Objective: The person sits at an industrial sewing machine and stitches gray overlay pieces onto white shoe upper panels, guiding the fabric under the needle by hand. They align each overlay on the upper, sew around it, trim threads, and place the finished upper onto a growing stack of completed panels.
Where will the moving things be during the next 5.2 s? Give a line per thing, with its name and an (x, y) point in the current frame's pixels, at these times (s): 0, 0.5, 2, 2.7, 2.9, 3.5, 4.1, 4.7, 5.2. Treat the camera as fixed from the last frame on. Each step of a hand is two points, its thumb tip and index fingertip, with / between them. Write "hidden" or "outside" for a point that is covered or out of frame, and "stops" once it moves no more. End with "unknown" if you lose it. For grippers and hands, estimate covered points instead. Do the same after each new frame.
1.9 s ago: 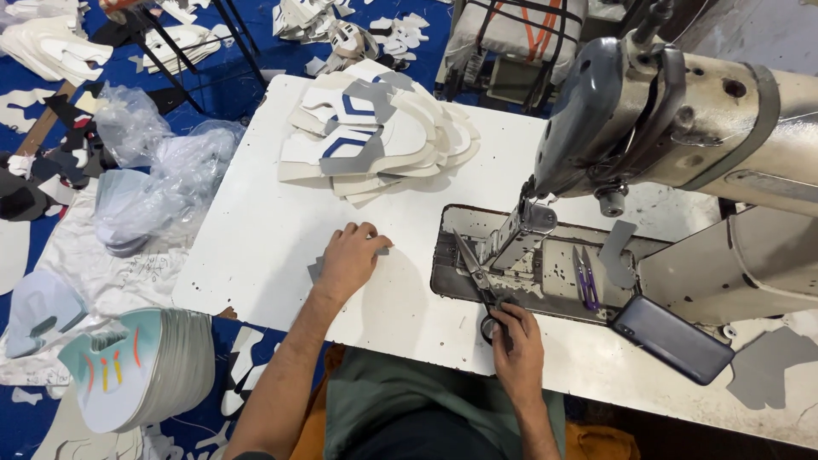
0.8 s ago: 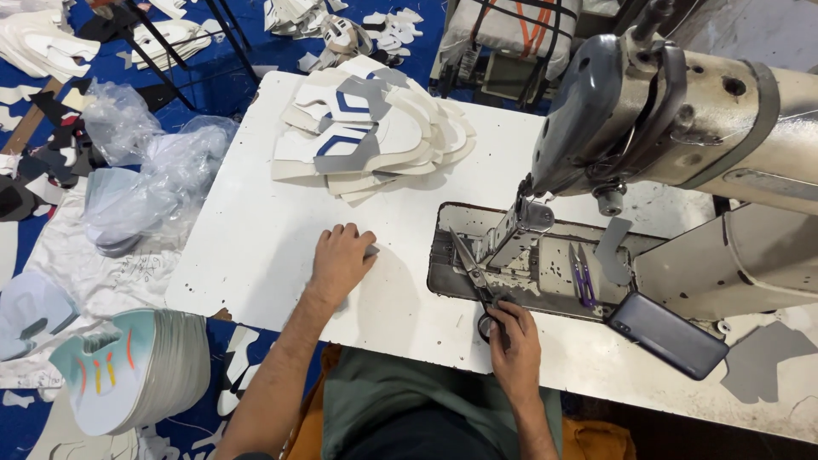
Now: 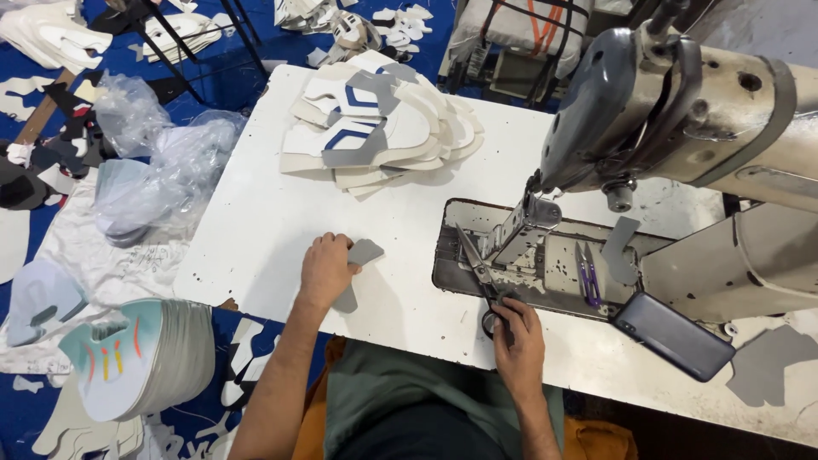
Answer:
stack of gray overlay pieces: (355, 263) (363, 237) (371, 243) (373, 230) (362, 228) (374, 268) stops
stack of white shoe uppers: (371, 120) (371, 120) (371, 120) (371, 120) (371, 120) (371, 120) (289, 173) (298, 175) (308, 173)
left hand: (359, 268)/(348, 243) (352, 248)/(357, 239) (349, 260)/(359, 244) (348, 256)/(360, 232) (349, 251)/(352, 232) (349, 233)/(372, 224) (383, 258)/(354, 235) (276, 187)/(228, 175) (289, 196)/(256, 186)

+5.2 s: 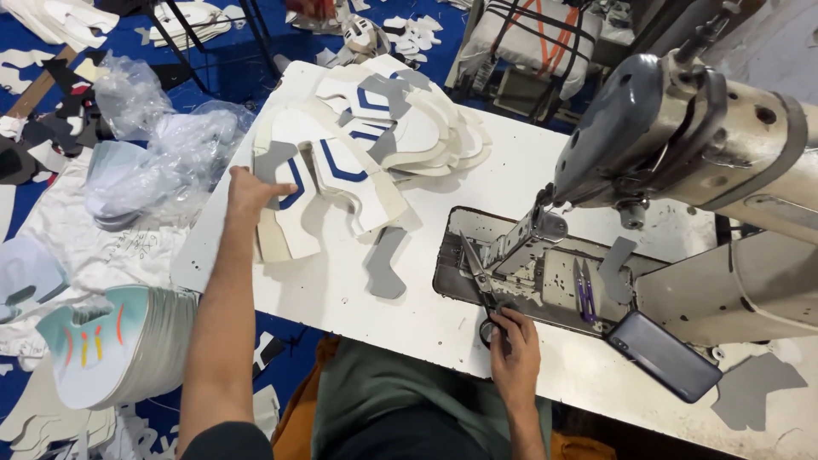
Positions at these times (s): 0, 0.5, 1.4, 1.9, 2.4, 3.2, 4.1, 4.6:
stack of white shoe uppers: (317, 169) (194, 140) (266, 224) (272, 224) stops
white shoe upper with blue stripes: hidden hidden hidden (266, 218) (498, 324) (488, 310) stops
gray overlay piece: hidden hidden hidden hidden hidden (345, 227) (447, 302) (444, 300)
left hand: (295, 190)/(262, 178) (218, 193)/(197, 183) (256, 234)/(208, 232) (250, 230)/(202, 222) (437, 316)/(425, 282) (348, 245)/(335, 227) (451, 318)/(446, 305) (450, 317)/(443, 307)
right hand: (496, 328)/(494, 315) (497, 329)/(496, 315) (503, 326)/(499, 314) (505, 343)/(501, 330) (548, 364)/(563, 348) (475, 332)/(490, 311) (487, 324)/(489, 301) (479, 327)/(484, 299)

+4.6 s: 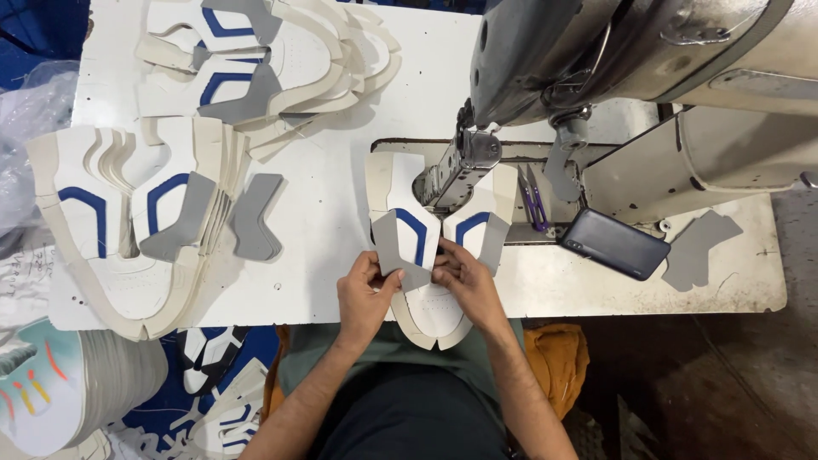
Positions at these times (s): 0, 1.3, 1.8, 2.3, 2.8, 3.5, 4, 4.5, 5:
white shoe upper with blue stripes: (438, 250) (442, 271) (431, 278) (440, 303) (456, 273) (446, 238) (441, 235) (453, 227) (500, 209)
gray overlay piece: (392, 253) (403, 280) (398, 294) (401, 304) (420, 266) (417, 216) (411, 207) (430, 205) (477, 212)
left hand: (401, 270)/(392, 261) (405, 264)/(405, 263) (410, 254)/(405, 254) (443, 261)/(428, 265) (464, 225)/(461, 231) (463, 170)/(471, 173) (462, 162)/(471, 166) (463, 156)/(457, 160) (474, 156)/(456, 155)
right hand: (435, 271)/(436, 240) (441, 309)/(461, 267) (469, 301)/(480, 268) (496, 147)/(502, 131) (528, 142)/(528, 126) (526, 153)/(531, 138) (523, 166)/(509, 144) (531, 152)/(501, 120) (558, 195)/(538, 185)

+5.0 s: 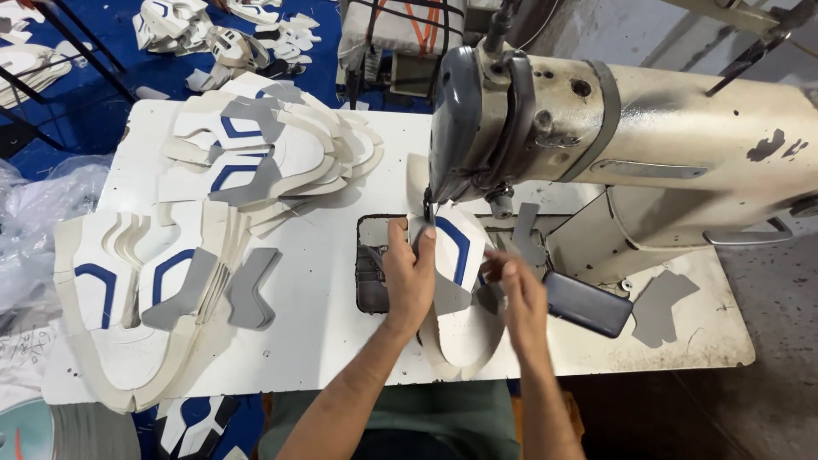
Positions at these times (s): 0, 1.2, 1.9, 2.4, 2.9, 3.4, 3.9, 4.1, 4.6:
white shoe upper with blue stripes: (458, 275) (455, 272) (452, 263) (450, 247) (439, 256) (417, 248) (421, 250) (443, 248) (433, 234)
gray overlay piece: (438, 277) (431, 268) (432, 262) (426, 233) (425, 232) (416, 213) (414, 192) (411, 188) (395, 194)
left hand: (432, 230)/(418, 229) (431, 263)/(416, 245) (419, 239)/(420, 223) (413, 205)/(411, 196) (426, 242)/(408, 224) (413, 213)/(408, 194) (410, 200)/(402, 183) (406, 201)/(397, 183) (403, 219)/(387, 205)
right hand: (507, 261)/(492, 252) (456, 294)/(463, 284) (462, 281)/(468, 272) (455, 253)/(463, 244) (442, 259)/(447, 265) (431, 243)/(428, 255) (464, 311)/(472, 281) (484, 291)/(493, 260) (455, 283)/(471, 254)

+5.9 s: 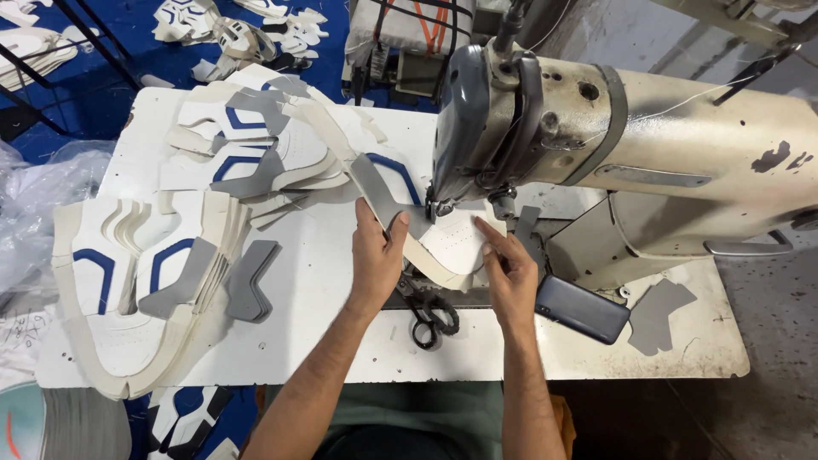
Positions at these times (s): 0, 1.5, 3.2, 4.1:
white shoe upper with blue stripes: (428, 220) (427, 193) (393, 171) (393, 171)
gray overlay piece: (382, 198) (400, 179) hidden hidden
white shoe upper with blue stripes: (138, 291) (138, 291) (154, 277) (393, 320)
left hand: (403, 213)/(383, 199) (410, 198)/(405, 186) (171, 279)/(100, 282) (332, 325)/(330, 310)
right hand: (483, 246)/(480, 220) (466, 303)/(469, 286) (679, 282)/(663, 289) (452, 363)/(453, 339)

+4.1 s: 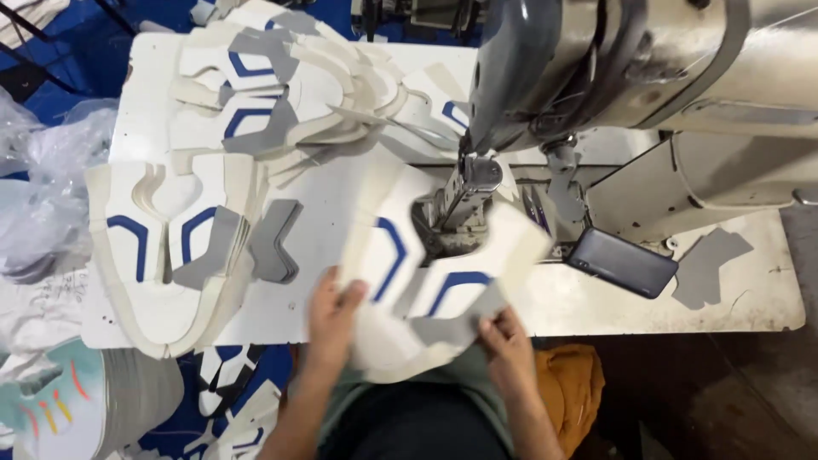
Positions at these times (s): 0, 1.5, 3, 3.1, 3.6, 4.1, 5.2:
gray overlay piece: hidden hidden (321, 257) (367, 276) (396, 272) (397, 272) (404, 274)
left hand: (361, 284)/(358, 269) (383, 309)/(385, 310) (327, 274)/(310, 258) (360, 287)/(350, 270) (398, 283)/(390, 279) (398, 283)/(390, 280) (409, 287)/(405, 282)
right hand: (486, 321)/(485, 296) (422, 303)/(448, 251) (437, 281)/(434, 259) (437, 280)/(436, 256) (436, 276)/(432, 254) (424, 297)/(429, 254) (435, 302)/(445, 255)

